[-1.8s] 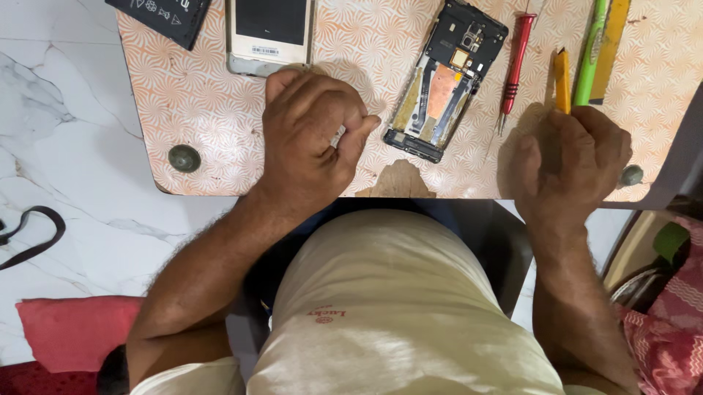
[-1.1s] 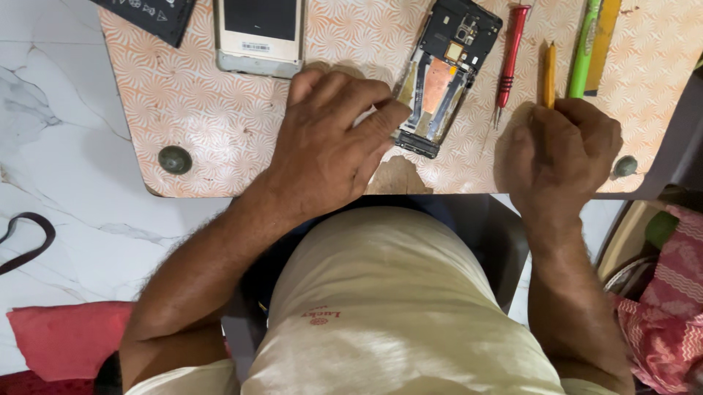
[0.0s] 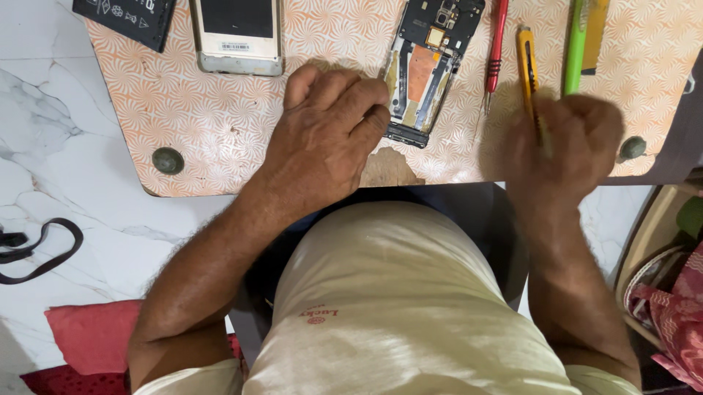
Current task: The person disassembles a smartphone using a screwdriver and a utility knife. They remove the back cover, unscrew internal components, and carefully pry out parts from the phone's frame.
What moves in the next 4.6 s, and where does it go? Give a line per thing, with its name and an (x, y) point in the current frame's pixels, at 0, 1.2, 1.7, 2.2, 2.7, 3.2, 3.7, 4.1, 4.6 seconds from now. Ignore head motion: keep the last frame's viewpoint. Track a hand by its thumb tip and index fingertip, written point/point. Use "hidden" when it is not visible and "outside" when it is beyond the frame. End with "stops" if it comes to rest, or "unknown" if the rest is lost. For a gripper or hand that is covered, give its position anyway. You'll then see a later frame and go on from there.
opened smartphone with exposed internals: (431, 66) (428, 63) (443, 47) (443, 47) (443, 47) (443, 47) (443, 47) (436, 35) (460, 24)
yellow utility knife: (528, 83) (540, 84) (540, 84) (540, 84) (540, 84) (540, 84) (540, 84) (540, 84) (554, 76)
red precision screwdriver: (495, 48) (495, 48) (495, 48) (503, 22) (511, 137) (486, 156) (494, 103) (582, 5) (569, 33)
left hand: (375, 132)/(386, 113) (387, 133)/(389, 115) (382, 134)/(391, 112) (391, 134)/(391, 106) (392, 128)/(384, 106) (394, 123)/(386, 102) (406, 108)/(394, 55) (449, 84)/outside (443, 75)/outside
right hand: (525, 119)/(533, 99) (408, 150)/(417, 125) (541, 73)/(561, 52) (495, 45)/(511, 1) (508, 139)/(579, 117) (482, 162)/(540, 137) (487, 120)/(507, 97) (571, 16)/outside (524, 87)/(550, 76)

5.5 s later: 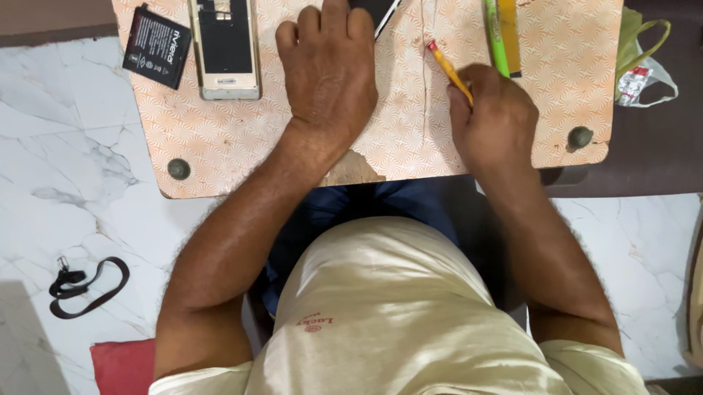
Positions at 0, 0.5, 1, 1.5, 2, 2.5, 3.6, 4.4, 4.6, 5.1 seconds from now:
opened smartphone with exposed internals: (373, 11) (368, 39) (329, 16) (301, 26) (356, 3) hidden (56, 78) (36, 94) (24, 100) (29, 102)
yellow utility knife: (458, 83) (482, 59) (479, 48) (423, 90) (432, 84) (446, 85) (440, 43) stops
left hand: (351, 49)/(355, 38) (381, 85)/(345, 50) (342, 48)/(311, 34) (327, 67)/(281, 19) (364, 41)/outside unknown
right hand: (452, 88)/(466, 79) (475, 66)/(487, 73) (479, 62)/(485, 61) (425, 97)/(425, 83) (429, 94)/(435, 79) (446, 95)/(447, 80) (286, 79)/(293, 74) (303, 101)/(305, 97) (280, 95)/(291, 92) (237, 54)/(233, 58)

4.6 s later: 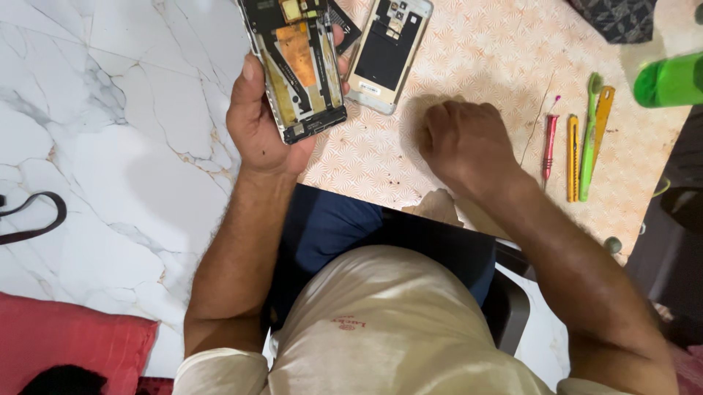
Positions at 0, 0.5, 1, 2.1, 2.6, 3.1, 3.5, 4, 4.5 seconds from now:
opened smartphone with exposed internals: (292, 46) (320, 54) (454, 98) (448, 63) (468, 84) (460, 96) (460, 97) (462, 99) (370, 46)
red precision screwdriver: (549, 151) (549, 151) (549, 151) (557, 148) (557, 179) (526, 185) (530, 185) (517, 184) (571, 178)
left hand: (246, 61)/(302, 31) (281, 71)/(327, 35) (469, 140)/(457, 95) (465, 75)/(501, 39) (453, 71)/(511, 85) (457, 85)/(505, 87) (457, 85)/(504, 94) (453, 83)/(502, 93) (353, 20)/(399, 27)
right hand: (425, 129)/(438, 131) (420, 82)/(417, 83) (550, 166)/(561, 166) (562, 180)/(581, 163) (555, 203)/(562, 181) (522, 197)/(542, 183) (525, 192)/(546, 180) (510, 191)/(533, 178) (547, 187)/(563, 179)

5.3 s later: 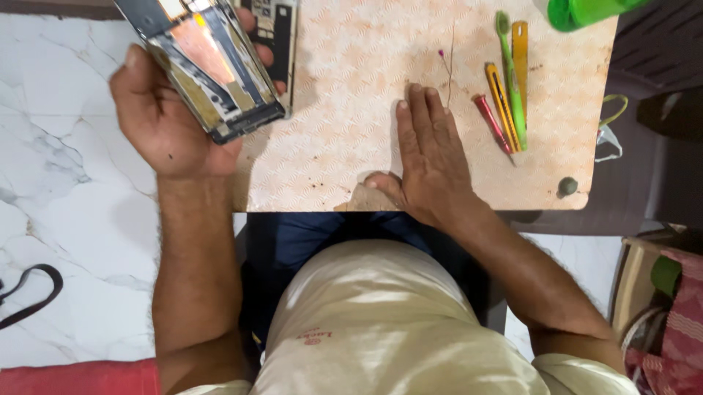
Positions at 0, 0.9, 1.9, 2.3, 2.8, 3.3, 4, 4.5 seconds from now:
opened smartphone with exposed internals: (196, 42) (202, 51) (384, 116) (388, 125) stops
left hand: (127, 52)/(205, 28) (150, 63)/(214, 25) (374, 120)/(346, 65) (345, 148)/(337, 120) (245, 130)/(227, 110) (241, 124)/(221, 103) (245, 127)/(226, 108) (251, 123)/(234, 112)
right hand: (365, 184)/(400, 100) (308, 177)/(320, 87) (520, 73)/(460, 72) (337, 105)/(316, 99) (275, 90)/(251, 88) (280, 107)/(259, 92) (287, 24)/(282, 10) outside/(390, 39)

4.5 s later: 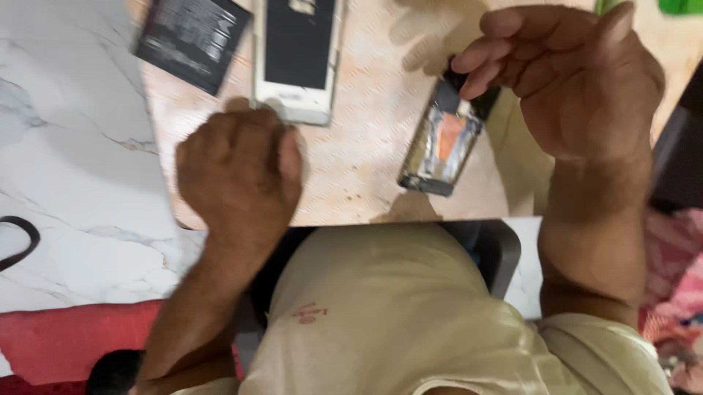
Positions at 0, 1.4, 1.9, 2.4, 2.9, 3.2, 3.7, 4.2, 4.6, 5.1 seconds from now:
left hand: (294, 133)/(275, 121) (303, 142)/(300, 127) (305, 142)/(287, 121) (293, 143)/(273, 118) (275, 134)/(249, 110) (263, 143)/(237, 112) (264, 144)/(250, 129) (390, 203)/(394, 189) (301, 172)/(297, 160) (361, 240)/(334, 183)
right hand: (626, 25)/(499, 45) (498, 220)/(483, 209) (430, 210)/(434, 194) (429, 195)/(437, 193) (402, 161)/(408, 158) (308, 109)/(313, 105) (480, 140)/(487, 139) (453, 218)/(464, 205) (455, 206)/(460, 195) (456, 215)/(459, 213)

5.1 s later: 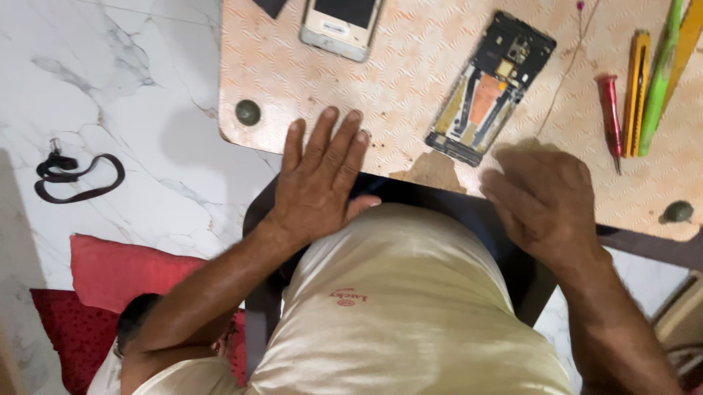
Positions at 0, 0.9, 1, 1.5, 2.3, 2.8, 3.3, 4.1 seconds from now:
opened smartphone with exposed internals: (491, 89) (491, 89) (491, 89) (491, 89) (491, 89) (503, 82) (492, 78) outside
left hand: (384, 198)/(364, 130) (433, 167)/(431, 106) (436, 162)/(443, 109) (439, 161)/(448, 125) (450, 158)/(457, 104) (493, 127)/(479, 29) (484, 83)/(484, 70) outside
right hand: (487, 186)/(488, 177) (507, 180)/(510, 170) (507, 180)/(510, 169) (500, 179)/(505, 167) (491, 181)/(503, 161) (478, 189)/(487, 158) (549, 172)/(577, 152) (575, 147)/(628, 106)

